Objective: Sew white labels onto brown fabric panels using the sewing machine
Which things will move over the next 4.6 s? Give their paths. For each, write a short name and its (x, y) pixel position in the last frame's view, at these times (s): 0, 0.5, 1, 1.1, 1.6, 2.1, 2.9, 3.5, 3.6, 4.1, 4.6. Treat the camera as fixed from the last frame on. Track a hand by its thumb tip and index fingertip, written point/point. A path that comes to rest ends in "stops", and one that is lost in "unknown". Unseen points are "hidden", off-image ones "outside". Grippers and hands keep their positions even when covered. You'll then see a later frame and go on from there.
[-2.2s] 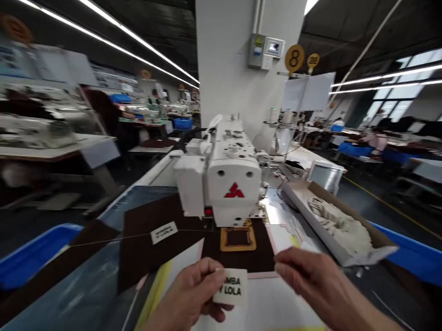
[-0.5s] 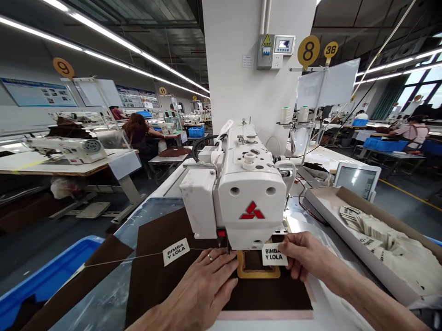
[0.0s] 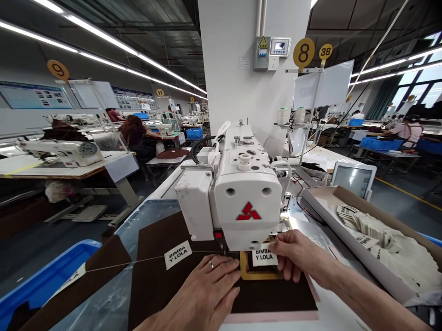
white BIMBA Y LOLA label: (264, 255) (260, 260) (257, 261) (257, 262) (251, 261) stops
brown fabric panel: (264, 287) (265, 285) (260, 286) (259, 285) (255, 282) stops
left hand: (232, 292)/(244, 276) (246, 295)/(260, 269) (245, 291)/(257, 276) (245, 292)/(258, 275) (242, 296)/(256, 271) (243, 297)/(255, 265) (238, 286)/(258, 273) (243, 291)/(257, 272) (244, 292)/(257, 272) (238, 278)/(253, 268) (247, 297)/(258, 275)
right hand: (267, 247)/(276, 257) (265, 254)/(271, 263) (267, 268)/(259, 266) (266, 272)/(260, 270) (254, 290)/(254, 264) (255, 297)/(251, 261) (260, 298)/(249, 264) (260, 294)/(250, 270) stops

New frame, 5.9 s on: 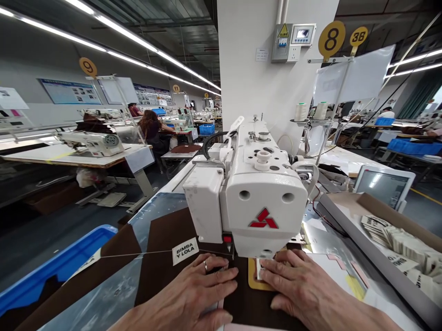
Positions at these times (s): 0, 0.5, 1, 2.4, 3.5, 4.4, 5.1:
white BIMBA Y LOLA label: (264, 269) (265, 270) (261, 260) (246, 269) (251, 267) stops
brown fabric panel: (254, 296) (255, 298) (256, 279) (238, 299) (252, 296) stops
left hand: (219, 313)/(239, 288) (222, 320)/(241, 290) (226, 290)/(243, 271) (196, 315)/(213, 291) (242, 298)/(251, 280) (245, 314)/(261, 280) (237, 309)/(259, 270)
right hand: (269, 304)/(258, 274) (271, 305)/(258, 277) (269, 277)/(260, 266) (268, 301)/(254, 278) (262, 310)/(254, 280) (260, 309)/(253, 280) (260, 305)/(256, 280)

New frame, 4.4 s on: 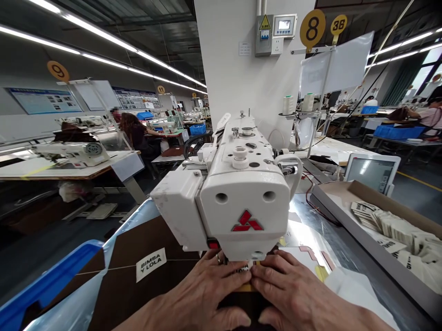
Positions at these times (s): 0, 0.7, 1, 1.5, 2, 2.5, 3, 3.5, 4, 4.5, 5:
white BIMBA Y LOLA label: (246, 270) (245, 270) (246, 270) (246, 271) (243, 271) (242, 270) (242, 270) (244, 260) (246, 259) (260, 267) (260, 267)
brown fabric panel: (250, 298) (249, 298) (249, 298) (254, 298) (252, 297) (251, 297) (249, 299) (253, 282) (252, 279) (246, 285) (261, 299)
left hand: (241, 322)/(256, 283) (233, 317)/(254, 273) (233, 314)/(256, 278) (230, 315)/(255, 276) (235, 315)/(255, 279) (229, 317)/(252, 277) (228, 317)/(253, 281) (234, 295)/(252, 262) (234, 294)/(247, 259) (209, 304)/(226, 273) outside/(241, 296)
right hand: (255, 315)/(248, 284) (255, 310)/(251, 283) (261, 314)/(253, 284) (276, 306)/(268, 283) (274, 305)/(266, 283) (275, 304)/(267, 287) (275, 301)/(268, 289) (278, 292)/(268, 274) (281, 291)/(273, 279) (286, 291)/(275, 286) (300, 301)/(306, 323)

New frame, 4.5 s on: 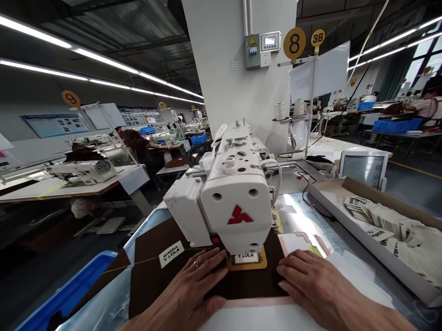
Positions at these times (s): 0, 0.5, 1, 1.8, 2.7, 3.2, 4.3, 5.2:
white BIMBA Y LOLA label: (246, 256) (246, 256) (246, 256) (246, 256) (259, 268) (217, 294) (214, 313) (213, 314)
brown fabric panel: (249, 278) (261, 287) (260, 287) (259, 290) (251, 292) (209, 307) (206, 305) (210, 305)
left hand: (217, 297)/(231, 268) (230, 320)/(244, 288) (234, 296)/(246, 293) (229, 293)/(239, 302) (220, 302)/(223, 317) unknown
right hand: (283, 280)/(274, 276) (292, 284)/(299, 303) (291, 294)/(294, 311) (288, 297)/(295, 314) (270, 301)/(272, 309) outside/(221, 315) outside outside

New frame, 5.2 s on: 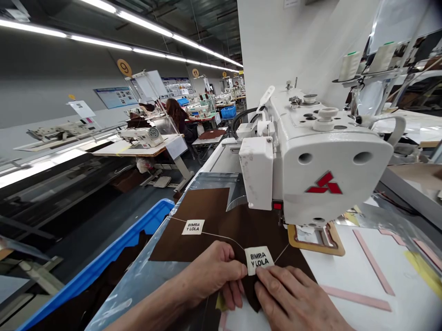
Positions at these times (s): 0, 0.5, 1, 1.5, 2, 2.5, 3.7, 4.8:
left hand: (250, 275)/(249, 290) (254, 268)/(254, 282) (253, 263)/(253, 278) (250, 258)/(248, 278) (251, 255)/(253, 276) (258, 272)/(252, 294) (256, 284)/(255, 301) (255, 286)/(256, 301)
right hand: (261, 300)/(253, 285) (260, 297)/(254, 287) (261, 295)/(255, 288) (261, 297)/(254, 289) (270, 272)/(268, 283) (261, 273)/(263, 287) (264, 277)/(262, 291) (263, 277)/(261, 291)

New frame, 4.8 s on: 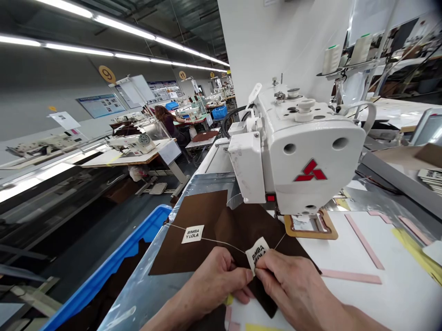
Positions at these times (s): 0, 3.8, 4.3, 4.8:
white BIMBA Y LOLA label: (258, 255) (232, 199) stops
brown fabric panel: (262, 248) (232, 205) stops
right hand: (264, 268)/(263, 281) (347, 257)/(349, 269) (324, 265)/(311, 249) unknown

